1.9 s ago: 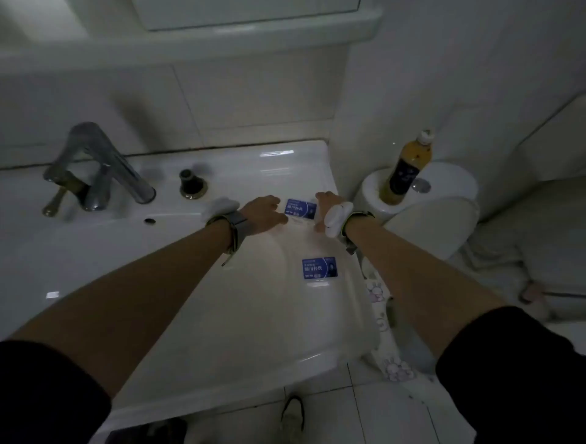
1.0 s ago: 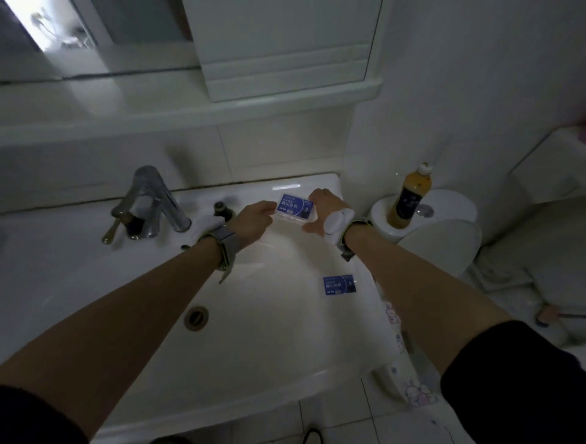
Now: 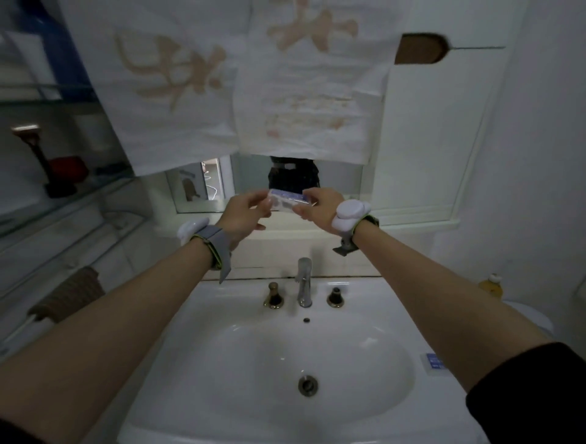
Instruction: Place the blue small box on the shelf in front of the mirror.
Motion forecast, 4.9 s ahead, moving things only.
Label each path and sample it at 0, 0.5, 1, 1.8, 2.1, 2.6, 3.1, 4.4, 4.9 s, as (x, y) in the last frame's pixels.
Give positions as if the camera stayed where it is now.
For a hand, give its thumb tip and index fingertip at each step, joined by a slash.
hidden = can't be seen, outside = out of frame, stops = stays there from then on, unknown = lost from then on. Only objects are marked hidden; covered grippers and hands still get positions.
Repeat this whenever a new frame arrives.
small clear box with blue label: (287, 199) (267, 170) (293, 153) (310, 164) (312, 164) (294, 172) (112, 105) outside outside
left hand: (269, 199)/(270, 192) (248, 172)/(250, 158) (264, 144)/(274, 154) (294, 165)/(288, 161) (287, 165)/(287, 164) (266, 168)/(259, 169) (41, 116)/(37, 116) outside outside
right hand: (293, 205)/(300, 201) (283, 172)/(291, 159) (303, 122)/(306, 152) (317, 152)/(303, 159) (321, 164)/(322, 156) (298, 173)/(310, 168) (133, 114)/(143, 116) outside unknown

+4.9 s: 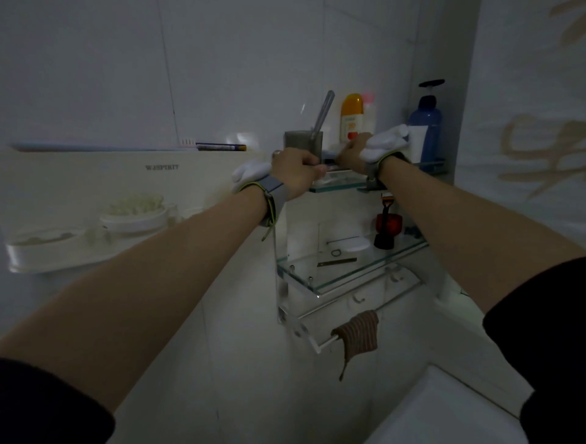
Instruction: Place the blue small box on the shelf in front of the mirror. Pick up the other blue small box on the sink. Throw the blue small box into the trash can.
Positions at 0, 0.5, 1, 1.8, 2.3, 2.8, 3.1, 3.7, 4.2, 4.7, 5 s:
small clear box with blue label: (330, 167) (335, 173) (340, 179) hidden hidden hidden hidden hidden hidden hidden hidden
left hand: (327, 166)/(324, 171) (328, 164)/(330, 167) (425, 242)/(416, 221) outside unknown

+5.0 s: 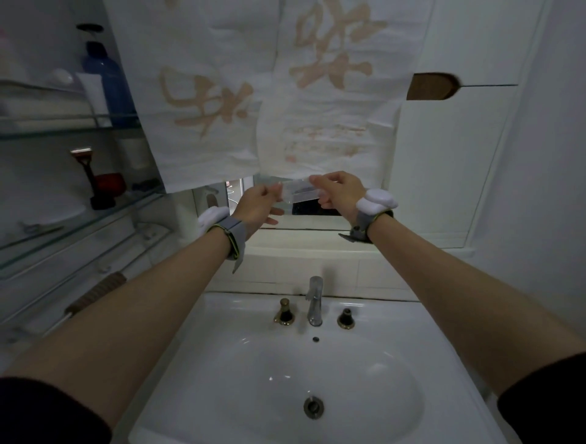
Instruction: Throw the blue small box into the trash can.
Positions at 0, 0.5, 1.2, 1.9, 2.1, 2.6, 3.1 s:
small clear box with blue label: (300, 190) (291, 194) (256, 204) (213, 254) (180, 300) outside outside
left hand: (280, 182)/(283, 195) (279, 175)/(279, 193) (245, 218)/(232, 198) (193, 261)/(191, 255) (161, 310)/(151, 302) outside outside
right hand: (308, 176)/(317, 184) (310, 187)/(306, 201) (275, 207)/(267, 194) (232, 251)/(229, 248) (198, 292)/(191, 289) outside outside

